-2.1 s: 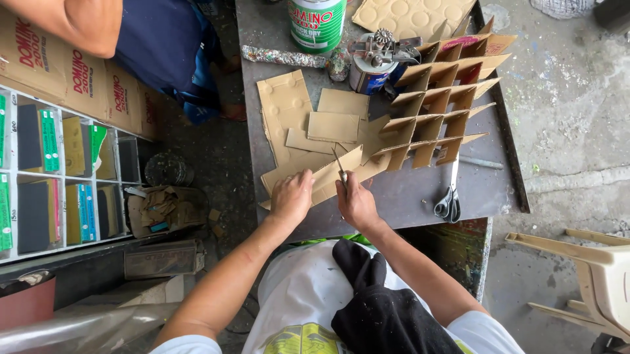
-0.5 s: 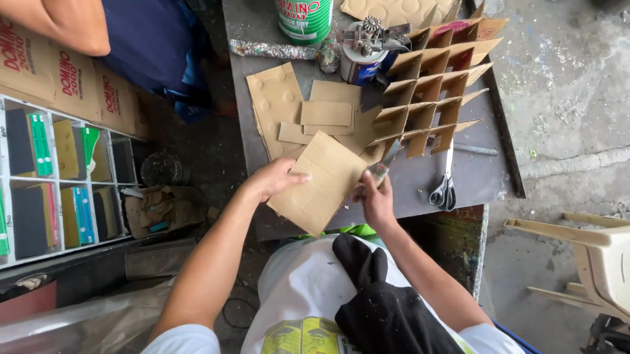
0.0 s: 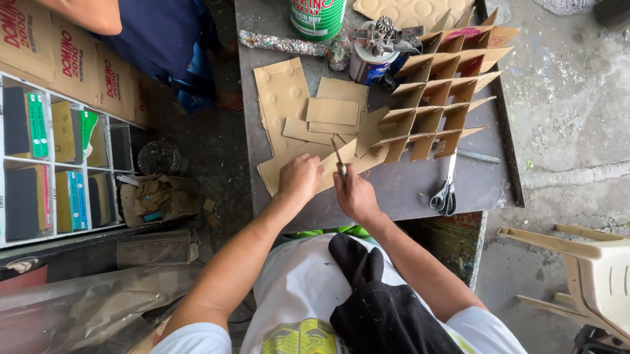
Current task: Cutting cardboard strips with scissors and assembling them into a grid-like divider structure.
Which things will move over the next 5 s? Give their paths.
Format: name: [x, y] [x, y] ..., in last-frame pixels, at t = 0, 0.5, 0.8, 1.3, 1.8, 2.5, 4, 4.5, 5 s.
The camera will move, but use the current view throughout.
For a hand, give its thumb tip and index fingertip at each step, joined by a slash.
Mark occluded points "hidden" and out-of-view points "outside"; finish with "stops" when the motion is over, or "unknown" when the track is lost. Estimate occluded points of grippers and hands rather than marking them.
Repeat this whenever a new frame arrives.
wooden-handled knife: [340, 162] [336, 173] [337, 178] [355, 168] [384, 175] [334, 162] hidden [376, 166] [376, 166]
black-handled scissors: [448, 186] [448, 186] [448, 186] [448, 186] [448, 186] [448, 186] [448, 186] [457, 171] [457, 182]
creased cardboard sheet: [333, 162] [335, 161] [337, 161] [308, 133] [328, 160] [333, 153] hidden hidden [302, 148]
cardboard rectangle offcut: hidden hidden hidden [339, 82] [347, 125] [347, 125] hidden hidden hidden
left hand: [321, 168]/[317, 170] [321, 170]/[316, 172] [332, 163]/[329, 158] [300, 83]/[289, 61] [308, 167]/[304, 170] [316, 172]/[313, 174] [334, 116]/[335, 122] unknown
right hand: [335, 175]/[342, 175] [332, 182]/[342, 180] [335, 187]/[345, 183] [348, 176]/[348, 184] [374, 171]/[375, 180] [329, 170]/[338, 170] [384, 183]/[394, 170] [433, 188]/[443, 186] [446, 200]/[456, 201]

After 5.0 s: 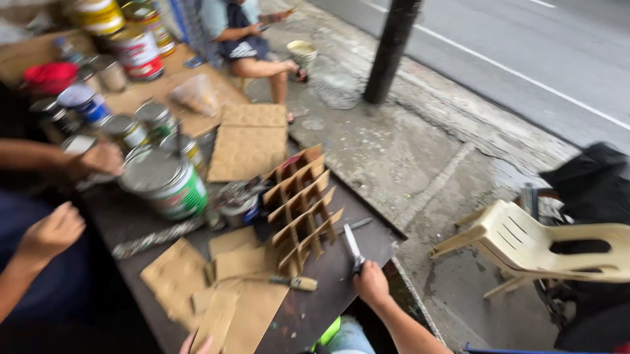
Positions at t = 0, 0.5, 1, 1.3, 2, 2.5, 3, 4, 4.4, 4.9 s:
black-handled scissors: [355, 256] [352, 306] [260, 338] [240, 338] [237, 345] [240, 347] [257, 337] [254, 318] [252, 336] [253, 334]
creased cardboard sheet: [215, 320] [192, 316] [210, 318] [204, 319] [189, 333] [193, 339] [218, 341] hidden hidden hidden
cardboard rectangle offcut: [241, 263] [241, 263] [241, 263] [241, 263] [241, 263] [241, 263] [241, 263] [232, 295] [222, 319] hidden
left hand: [207, 337]/[199, 328] [181, 333]/[172, 321] [205, 327]/[195, 312] [193, 333]/[184, 317] [183, 340]/[170, 326] [186, 347]/[174, 334] [219, 340]/[211, 328] [219, 326]/[206, 297] [218, 344]/[207, 314] [225, 352]/[212, 321]
right hand: [357, 275]/[365, 270] [338, 322]/[348, 322] outside outside/[245, 353] outside outside outside [240, 344]/[256, 340] outside outside

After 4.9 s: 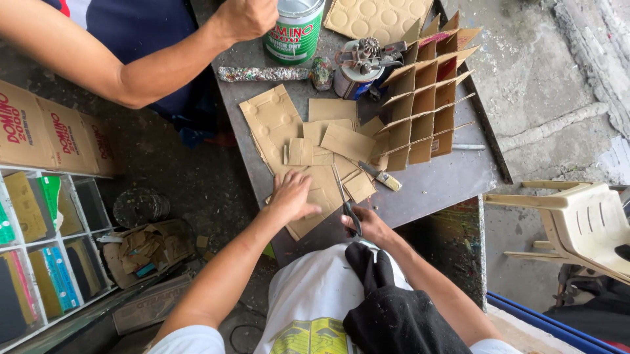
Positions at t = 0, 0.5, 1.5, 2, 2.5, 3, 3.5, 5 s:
black-handled scissors: [346, 205] [362, 210] [349, 206] [341, 206] [359, 215] [357, 208] stops
cardboard rectangle offcut: [348, 143] [351, 144] [338, 176] [331, 182] hidden hidden hidden hidden
plain cardboard rectangle: [317, 131] [317, 131] [317, 131] [317, 131] [335, 136] [351, 150] [339, 181] hidden
left hand: [318, 207]/[312, 177] [327, 158]/[330, 131] [319, 199]/[314, 166] [317, 204]/[312, 173] [322, 156]/[316, 124] [335, 170]/[328, 139] [332, 198]/[324, 167] [332, 199]/[326, 162]
right hand: [338, 219]/[345, 227] [349, 223]/[351, 230] [333, 217]/[346, 221] [331, 218]/[344, 224] [348, 227]/[353, 235] [347, 225]/[353, 227] [337, 224]/[348, 229] [339, 222]/[351, 228]

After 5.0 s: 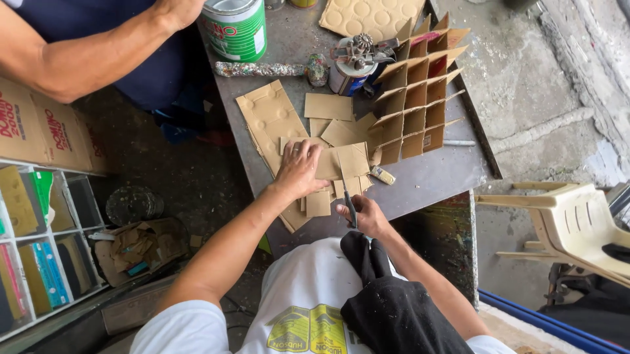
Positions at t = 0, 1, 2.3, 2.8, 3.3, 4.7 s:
narrow cardboard strip: hidden [307, 153] [327, 170] [320, 170] [310, 187] hidden
small cardboard rectangle: [344, 135] [344, 135] [344, 135] [344, 135] [344, 135] [328, 164]
left hand: [326, 186]/[321, 150] [281, 159]/[287, 137] [311, 163]/[304, 160] [312, 163]/[307, 162] [314, 173]/[308, 171] [317, 171]/[311, 173]
right hand: [334, 208]/[345, 215] [342, 219]/[346, 226] [333, 216]/[338, 218] [326, 210]/[337, 217] [333, 205]/[343, 217] [323, 207]/[333, 213]

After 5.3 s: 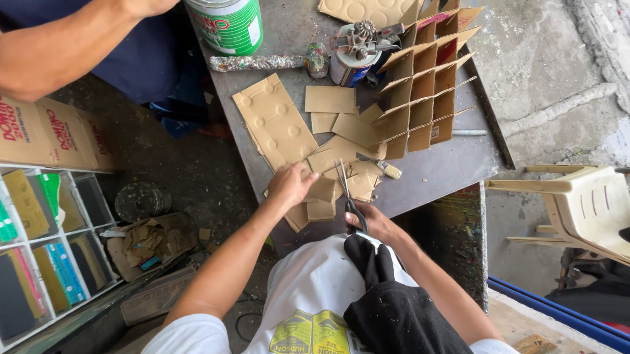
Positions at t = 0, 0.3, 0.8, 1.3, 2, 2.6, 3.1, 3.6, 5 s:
black-handled scissors: [349, 201] [357, 204] [359, 204] [352, 200] [356, 199] [359, 192] [352, 198] [352, 202] [352, 196]
short cardboard strip: [356, 130] [359, 132] [339, 138] [333, 164] hidden hidden hidden hidden hidden
wide cardboard rectangle: [330, 99] [330, 99] [330, 99] [330, 99] [332, 101] [337, 119] [341, 165] [332, 176] hidden
short cardboard strip: [323, 123] [323, 123] [323, 123] [323, 123] [323, 123] [323, 123] [323, 123] [323, 123] [345, 163]
left hand: [316, 174]/[306, 172] [348, 137]/[347, 114] [322, 141]/[321, 130] [320, 166]/[319, 153] [319, 122]/[317, 99] [325, 143]/[313, 112] [328, 189]/[317, 153] [327, 202]/[317, 165] [328, 182]/[323, 156]
right hand: [338, 216]/[344, 222] [350, 218]/[351, 225] [347, 216]/[353, 221] [335, 208]/[348, 216] [344, 212]/[347, 221] [344, 205]/[351, 213] [338, 210]/[350, 215] stops

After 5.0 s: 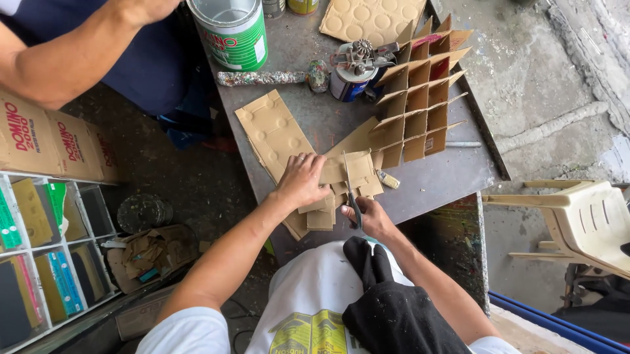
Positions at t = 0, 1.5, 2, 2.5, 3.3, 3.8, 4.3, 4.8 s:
black-handled scissors: [351, 198] [418, 183] [421, 182] [423, 180] stops
bunch of small cardboard squares: [335, 197] [336, 192] [334, 180] [340, 189] [357, 187] [357, 188] [357, 188] [295, 219]
left hand: [329, 187]/[324, 162] [326, 212]/[307, 190] [311, 198]/[301, 171] [341, 215]/[326, 190] [349, 200]/[329, 181] [361, 198]/[335, 193] [367, 184]/[350, 186] [299, 224]/[279, 226]
right hand: [338, 210]/[349, 218] [405, 186]/[419, 203] [413, 187]/[416, 205] [409, 194]/[418, 190] [367, 189]/[381, 184] [387, 182]/[392, 177] [383, 190]/[380, 181] [338, 209]/[335, 198]

